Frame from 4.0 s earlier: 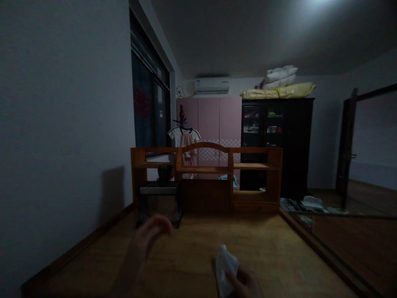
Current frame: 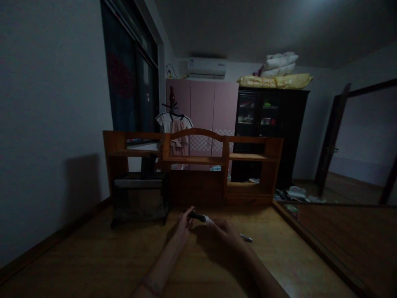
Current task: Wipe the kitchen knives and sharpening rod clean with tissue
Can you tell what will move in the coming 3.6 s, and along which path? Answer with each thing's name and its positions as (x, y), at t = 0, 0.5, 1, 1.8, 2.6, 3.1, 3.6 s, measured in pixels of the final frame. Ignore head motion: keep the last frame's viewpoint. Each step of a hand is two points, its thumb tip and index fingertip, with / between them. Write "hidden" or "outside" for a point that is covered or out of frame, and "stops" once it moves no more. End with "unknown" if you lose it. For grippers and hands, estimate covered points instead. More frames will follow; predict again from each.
white tissue: (209, 222) (212, 231) (214, 231) (218, 237) (225, 224) (220, 222) (211, 223)
black-handled sharpening rod: (216, 225) (217, 230) (217, 229) (215, 231) (204, 220) (208, 219) (210, 223)
left hand: (193, 207)/(194, 209) (191, 206)/(189, 216) (191, 208)/(188, 218) (191, 207)/(188, 217) (174, 205)/(173, 214) (183, 202)/(183, 206) (193, 205)/(196, 211)
right hand: (214, 222)/(212, 229) (212, 229)/(211, 225) (217, 228)/(218, 235) (221, 226)/(219, 231) (228, 217)/(226, 215) (223, 221)/(219, 217) (216, 223)/(214, 227)

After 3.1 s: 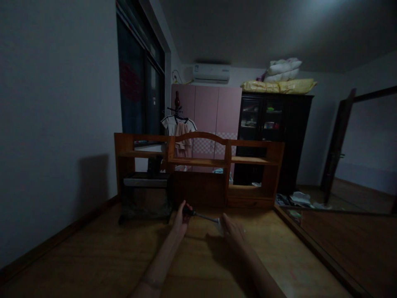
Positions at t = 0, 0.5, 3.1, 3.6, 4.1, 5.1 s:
white tissue: (221, 223) (212, 223) (219, 216) (219, 215) (211, 221) (215, 232)
left hand: (186, 201)/(186, 205) (196, 205)/(198, 211) (181, 205)/(181, 211) (184, 206)/(181, 211) (191, 206)/(189, 211) (186, 206)/(183, 211)
right hand: (224, 221)/(221, 218) (217, 223)/(215, 227) (225, 223)/(222, 220) (225, 224)/(221, 218) (215, 226)/(213, 226) (216, 227)/(213, 227)

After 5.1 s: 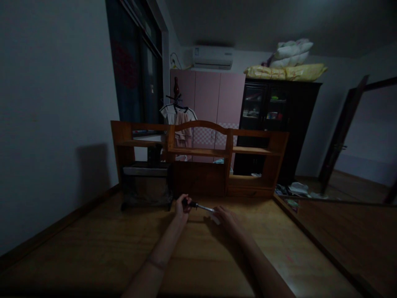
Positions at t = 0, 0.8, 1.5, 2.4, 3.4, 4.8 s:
white tissue: (215, 219) (221, 210) (216, 211) (218, 214) (216, 216) (219, 213)

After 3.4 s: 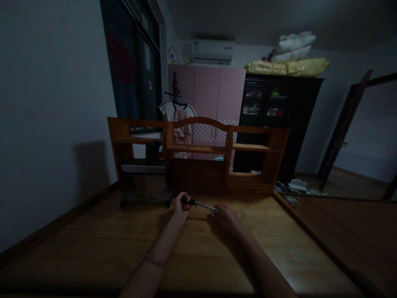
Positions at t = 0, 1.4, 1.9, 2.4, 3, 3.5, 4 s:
white tissue: (215, 213) (218, 210) (240, 211) (243, 208) (237, 213) (246, 208) (240, 210)
black-handled sharpening rod: (208, 207) hidden (215, 205) (215, 206) (215, 208) (216, 207) (217, 205)
right hand: (217, 213)/(216, 213) (219, 211)/(215, 210) (220, 209)/(216, 205) (224, 206)/(222, 205) (216, 210)/(214, 210) (227, 205)/(225, 203) (221, 207)/(219, 207)

